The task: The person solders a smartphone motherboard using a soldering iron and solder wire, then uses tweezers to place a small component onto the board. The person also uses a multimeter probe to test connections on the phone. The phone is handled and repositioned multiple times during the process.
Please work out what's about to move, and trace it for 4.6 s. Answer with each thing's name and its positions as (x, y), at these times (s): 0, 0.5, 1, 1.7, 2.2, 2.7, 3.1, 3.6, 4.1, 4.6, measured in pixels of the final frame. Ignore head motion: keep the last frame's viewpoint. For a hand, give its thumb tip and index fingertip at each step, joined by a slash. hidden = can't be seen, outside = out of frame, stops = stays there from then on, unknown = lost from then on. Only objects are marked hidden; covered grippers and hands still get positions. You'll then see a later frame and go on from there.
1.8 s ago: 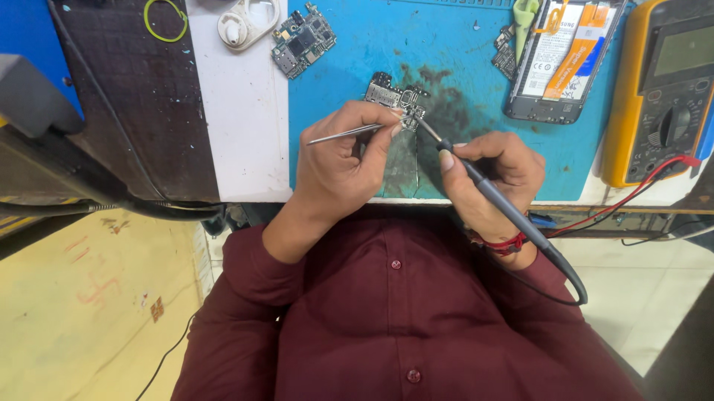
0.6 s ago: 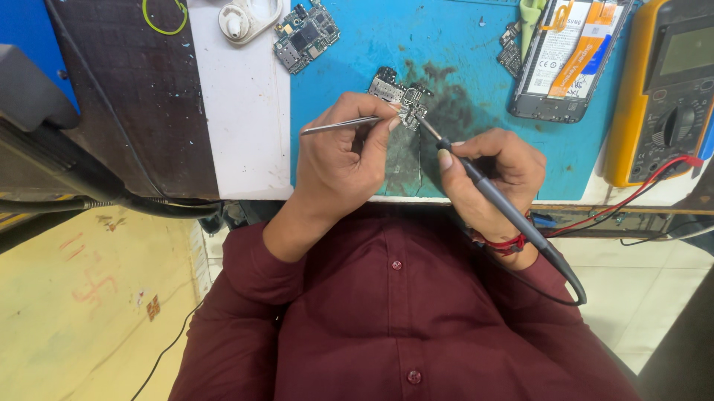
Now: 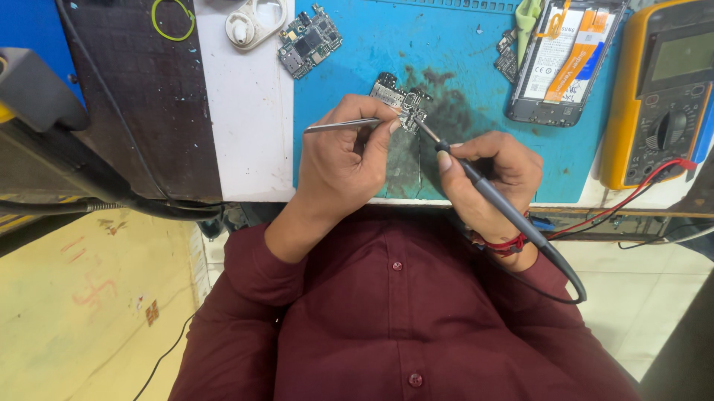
grey soldering iron: (496, 198) (495, 201) (492, 201) (492, 200) (492, 203) (489, 200) (491, 201) (537, 192) (563, 181) (566, 185)
metal tweezers: (351, 125) (353, 123) (354, 124) (355, 125) (355, 124) (356, 125) (355, 126) (368, 124) (435, 107) (429, 105)
notched black phone motherboard: (400, 101) (400, 104) (398, 105) (398, 107) (394, 106) (391, 108) (392, 107) (400, 85) (409, 64) (409, 64)
left hand: (394, 119)/(388, 113) (392, 121)/(387, 116) (390, 122)/(384, 116) (391, 124)/(385, 118) (390, 125)/(386, 118) (389, 125)/(382, 121) (390, 125)/(383, 119) (413, 115)/(408, 95) (466, 80)/(471, 62) (460, 83)/(464, 69)
right hand: (446, 154)/(458, 153) (446, 155)/(456, 154) (446, 154)/(456, 153) (444, 155)/(454, 154) (442, 154)/(454, 153) (442, 155)/(457, 152) (446, 154)/(459, 152) (520, 158)/(534, 148) (551, 163)/(564, 148) (553, 166)/(565, 151)

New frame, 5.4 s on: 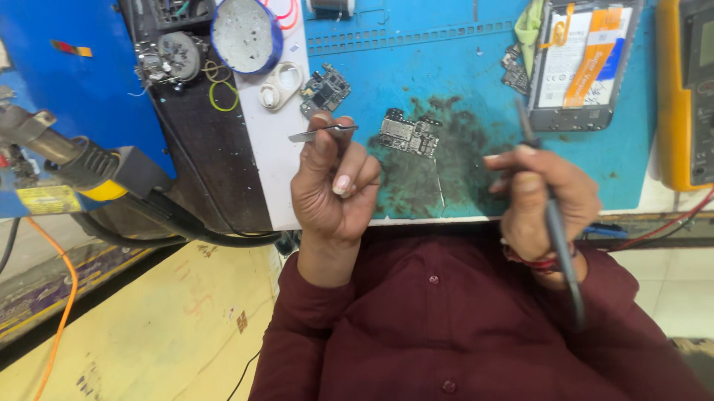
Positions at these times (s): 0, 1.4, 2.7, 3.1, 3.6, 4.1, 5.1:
grey soldering iron: (551, 212) (600, 149) (537, 172) (496, 198) (461, 182) (464, 178) (445, 183)
metal tweezers: (325, 133) (329, 155) (329, 157) (304, 163) (332, 187) (339, 194) (344, 190)
smartphone with back removed: (580, 58) (570, 50) (497, 96) (449, 145) (424, 148) stops
left hand: (316, 139)/(320, 133) (351, 162)/(339, 155) (349, 165)/(337, 156) (331, 171)/(316, 164) (360, 185)/(346, 183) (365, 184)/(350, 184) (367, 181)/(353, 178)
right hand: (519, 175)/(520, 151) (561, 109)/(633, 84) (491, 157)/(543, 129) (482, 170)/(495, 176) (443, 163)/(455, 171) (432, 167)/(448, 175) (419, 176)/(416, 192)

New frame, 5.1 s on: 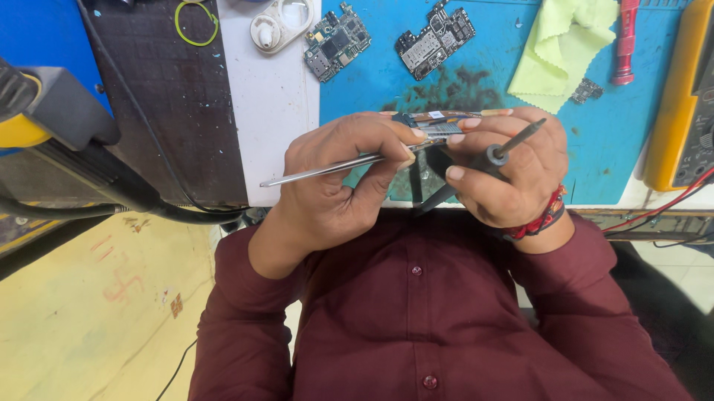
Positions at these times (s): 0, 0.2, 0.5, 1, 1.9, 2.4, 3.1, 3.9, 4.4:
grey soldering iron: (482, 165) (475, 168) (467, 162) (466, 157) (485, 163) (585, 186) (616, 184) (597, 189) (595, 190)
metal tweezers: (349, 164) (350, 162) (354, 157) (345, 150) (278, 73) (293, 97) stops
smartphone with back removed: (437, 125) (435, 124) (433, 122) (431, 118) (431, 130) (469, 129) (459, 116) (452, 110) (452, 111)
left hand: (406, 155)/(397, 148) (406, 155)/(398, 147) (405, 152)/(399, 146) (395, 149)/(381, 136) (353, 133)/(333, 112) (419, 150)/(432, 140) (427, 148)/(438, 135) stops
right hand: (448, 155)/(452, 172) (441, 161)/(442, 172) (440, 155)/(433, 164) (445, 144)/(430, 156) (458, 153)/(458, 170) (533, 176)/(574, 133) (559, 158)/(546, 142) (536, 153)/(529, 150) (536, 152)/(528, 151)

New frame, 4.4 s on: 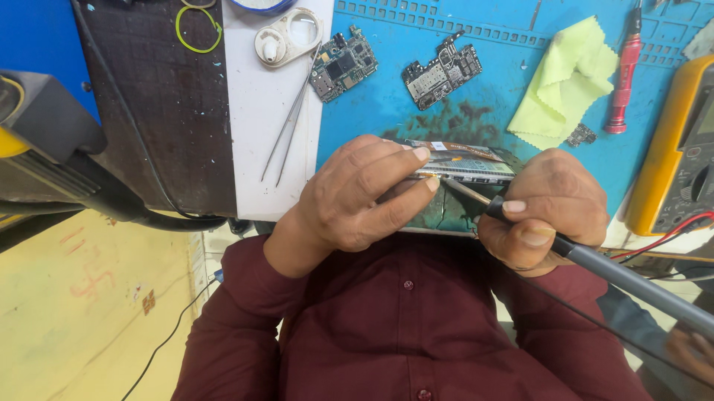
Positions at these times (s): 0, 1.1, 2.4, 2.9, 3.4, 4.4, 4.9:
right hand: (528, 212)/(519, 205) (525, 207)/(521, 205) (527, 212)/(522, 207) (528, 214)/(523, 208) (526, 216)/(521, 208) (532, 234)/(572, 202) (523, 235)/(524, 217)

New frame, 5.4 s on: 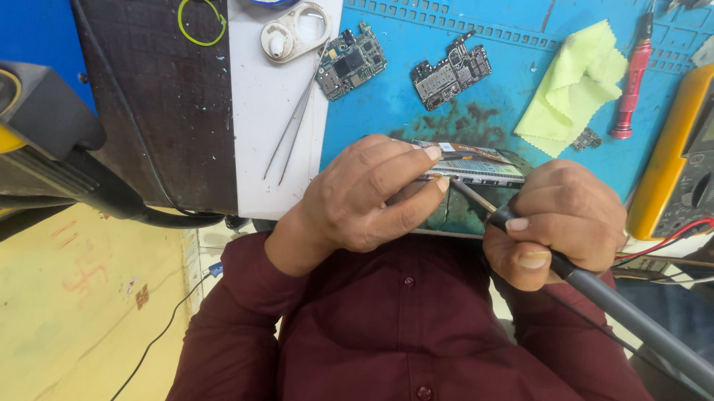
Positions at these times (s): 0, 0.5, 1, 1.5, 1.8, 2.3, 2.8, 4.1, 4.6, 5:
grey soldering iron: (575, 275) (573, 273) (573, 275) (573, 274) (574, 274) (576, 273) (572, 272) (588, 237) (511, 258) (446, 308)
smartphone with back removed: (460, 162) (459, 162) (459, 162) (459, 162) (459, 162) (459, 162) (458, 162) (462, 170) (447, 190) (392, 203)
left hand: (425, 184)/(442, 182) (427, 182)/(443, 181) (426, 181)/(443, 180) (427, 181)/(443, 180) (427, 183)/(443, 181) (429, 182)/(445, 179) (428, 182)/(444, 179) (423, 183)/(429, 182) (429, 240)/(406, 227) (383, 236)/(406, 212)
right hand: (524, 241)/(525, 220) (524, 239)/(524, 218) (523, 238)/(525, 219) (525, 237)/(526, 218) (528, 238)/(527, 218) (529, 235)/(526, 217) (525, 235)/(526, 216) (548, 213)/(590, 195) (470, 209)/(506, 223) (408, 275)/(432, 275)

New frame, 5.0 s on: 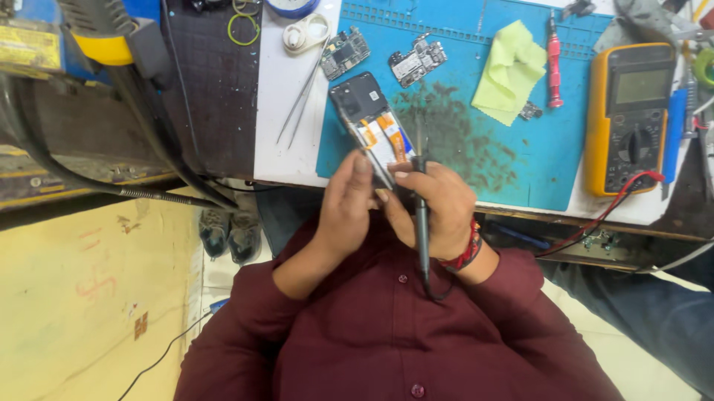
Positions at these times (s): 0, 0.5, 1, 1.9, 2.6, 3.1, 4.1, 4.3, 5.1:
grey soldering iron: (422, 212) (554, 172) (532, 143) (528, 123) (523, 121) (522, 119) (518, 124) (517, 126) (519, 131)
smartphone with back removed: (374, 128) (409, 112) (413, 105) (417, 82) stops
left hand: (368, 162)/(388, 154) (373, 138)/(380, 114) (391, 120)/(396, 94) (392, 104)/(407, 90) stops
right hand: (389, 189)/(406, 175) (534, 131)/(559, 116) (496, 125)/(508, 103) (507, 109)/(497, 114) (500, 108)/(488, 115) (499, 104)/(487, 115) (494, 108)/(484, 115) (492, 109)/(483, 116) (493, 114)/(490, 118)

